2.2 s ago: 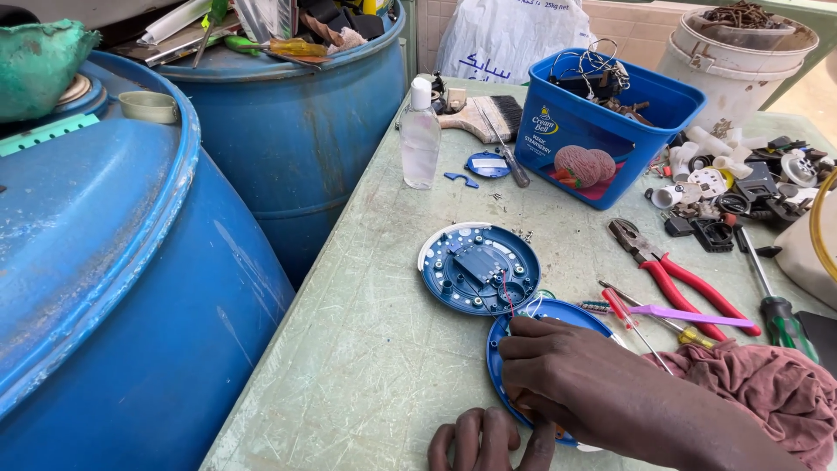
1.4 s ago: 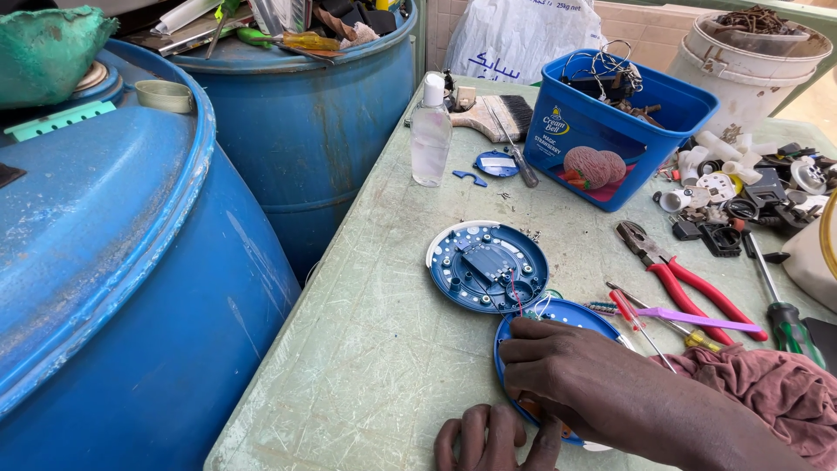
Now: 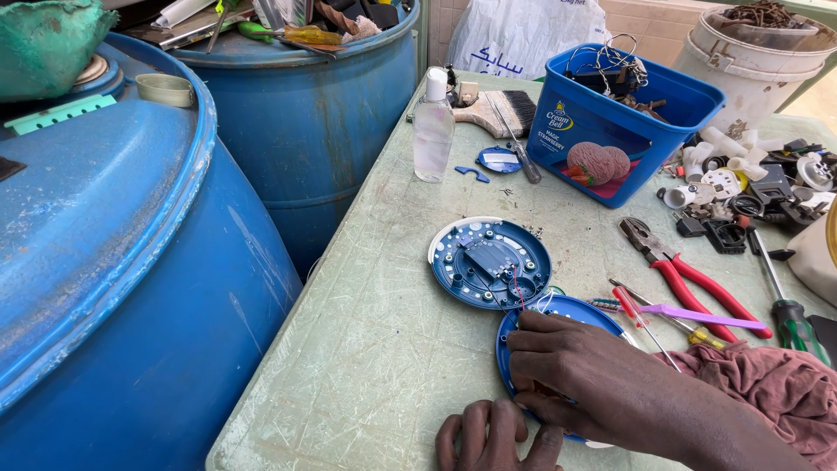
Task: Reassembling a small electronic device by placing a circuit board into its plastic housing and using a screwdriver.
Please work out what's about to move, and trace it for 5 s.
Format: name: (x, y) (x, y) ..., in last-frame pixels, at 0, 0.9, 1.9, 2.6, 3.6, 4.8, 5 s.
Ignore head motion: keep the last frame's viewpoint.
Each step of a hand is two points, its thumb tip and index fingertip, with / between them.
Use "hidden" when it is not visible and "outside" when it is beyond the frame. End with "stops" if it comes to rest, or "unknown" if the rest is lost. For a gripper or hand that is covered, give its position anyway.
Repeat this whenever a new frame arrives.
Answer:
left hand: (543, 411)/(522, 434) (541, 413)/(533, 425) (543, 410)/(537, 419) (543, 413)/(520, 434) (540, 425)/(551, 406) (545, 418)/(527, 432) (547, 429)/(551, 419)
right hand: (497, 399)/(539, 407) (515, 407)/(538, 415) (511, 393)/(539, 414) (504, 395)/(535, 408) (516, 406)/(537, 416) (503, 401)/(543, 412) (503, 399)/(543, 413)

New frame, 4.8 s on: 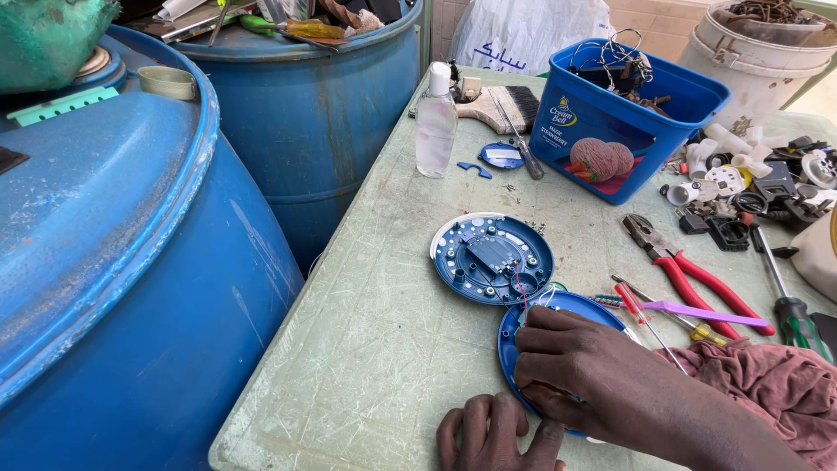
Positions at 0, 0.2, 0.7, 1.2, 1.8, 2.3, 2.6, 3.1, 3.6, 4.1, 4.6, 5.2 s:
tiny metal screw: hidden hidden hidden hidden hidden hidden hidden hidden hidden hidden (543, 226) (580, 241)
left hand: (547, 412)/(529, 427) (549, 423)/(553, 414) (548, 436)/(552, 424) (556, 439)/(551, 415) (555, 441)/(557, 384) (551, 445)/(553, 417) (561, 446)/(557, 397) (555, 439)/(555, 407) (553, 448)/(553, 414) (547, 397)/(545, 410) (546, 399)/(555, 386) (536, 400)/(557, 391)
right hand: (506, 395)/(546, 406) (506, 393)/(545, 407) (511, 393)/(548, 406) (522, 401)/(538, 404) (519, 378)/(548, 388) (506, 398)/(551, 401) (512, 388)/(545, 396) (503, 391)/(549, 402) (504, 394)/(551, 401) (532, 355)/(525, 339) (551, 224)/(538, 222) (582, 240)/(578, 245)

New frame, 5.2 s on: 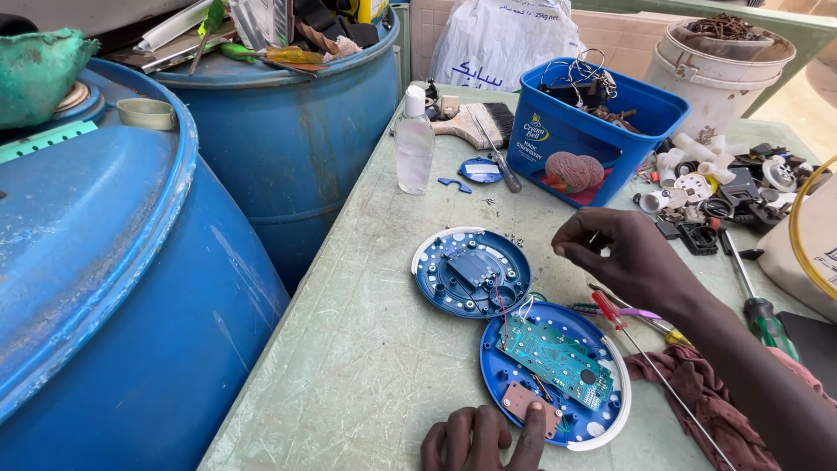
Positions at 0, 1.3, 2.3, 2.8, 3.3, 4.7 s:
left hand: (517, 411)/(537, 401) (524, 421)/(532, 399) outside/(532, 429) outside/(534, 422) stops
right hand: (557, 252)/(553, 256) (498, 378)/(521, 396) (499, 392)/(523, 408) (500, 398)/(511, 414) (501, 401)/(511, 417) (507, 411)/(513, 415)

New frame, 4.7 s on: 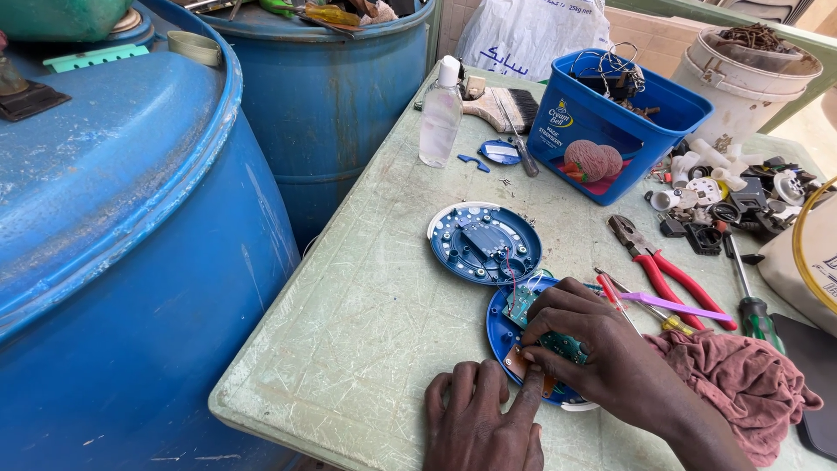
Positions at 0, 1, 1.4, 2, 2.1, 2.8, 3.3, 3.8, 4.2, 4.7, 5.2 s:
red-handled long screwdriver: (626, 317) (626, 317) (626, 317) (626, 317) (626, 317) (626, 317) (626, 317) (626, 317) (630, 324) (635, 333) (706, 306)
right hand: (519, 350)/(522, 357) (510, 346)/(515, 358) (505, 349)/(524, 360) (508, 343)/(523, 359) (508, 343)/(523, 359) (510, 340)/(530, 354) (511, 347)/(518, 359) (507, 346)/(521, 359) (541, 318)/(534, 322) (610, 299)/(618, 301) (699, 253)/(710, 214)

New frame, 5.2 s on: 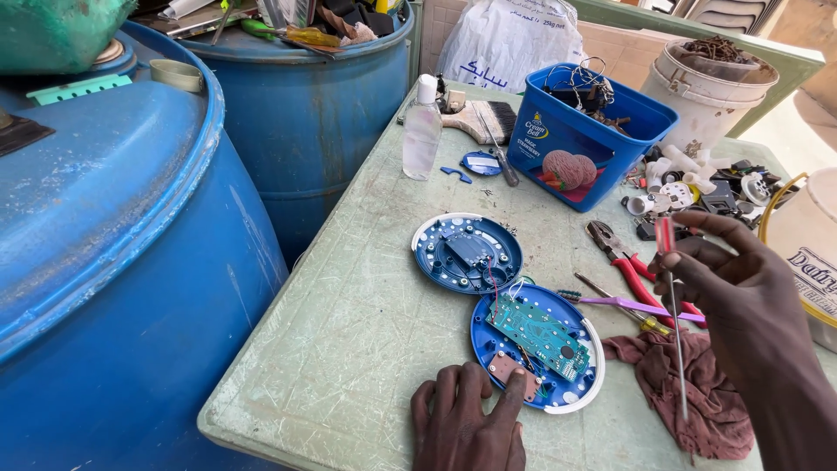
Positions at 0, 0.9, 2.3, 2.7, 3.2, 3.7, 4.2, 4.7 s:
red-handled long screwdriver: (675, 307) (576, 286) (558, 288) (557, 288) (553, 291) (566, 299) (563, 310) (580, 320)
right hand: (664, 258)/(674, 221) (600, 272)/(603, 218) (563, 282)/(574, 265) (565, 272)/(579, 267) (560, 282)/(563, 258) (572, 307)/(581, 280) (573, 306)/(578, 298) (583, 300)/(585, 308)

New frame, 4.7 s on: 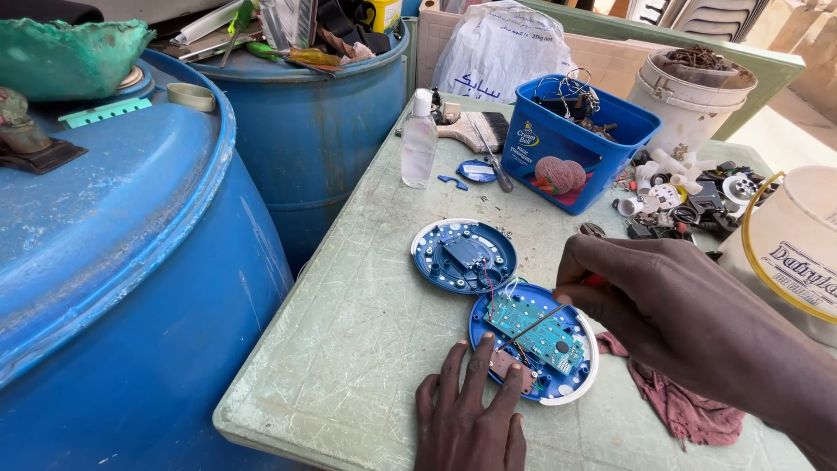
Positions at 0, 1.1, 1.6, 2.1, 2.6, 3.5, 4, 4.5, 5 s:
red-handled long screwdriver: (557, 309) (544, 304) (564, 297) (717, 253) (653, 265) (618, 259) (616, 259) (608, 242) (539, 209)
left hand: (520, 429)/(522, 371) (521, 429)/(520, 370) (521, 430)/(523, 370) (521, 431)/(521, 368) (519, 429)/(521, 368) (524, 429)/(522, 367) (523, 428)/(522, 367) (526, 427)/(523, 366) (524, 366)/(516, 353)
right hand: (562, 291)/(565, 300) (550, 300)/(560, 284) (573, 295)/(575, 297) (710, 220)/(724, 239) (650, 214)/(659, 255) (612, 202)/(621, 243) (608, 201)/(619, 243) (602, 187)/(599, 219) (524, 225)/(518, 221)

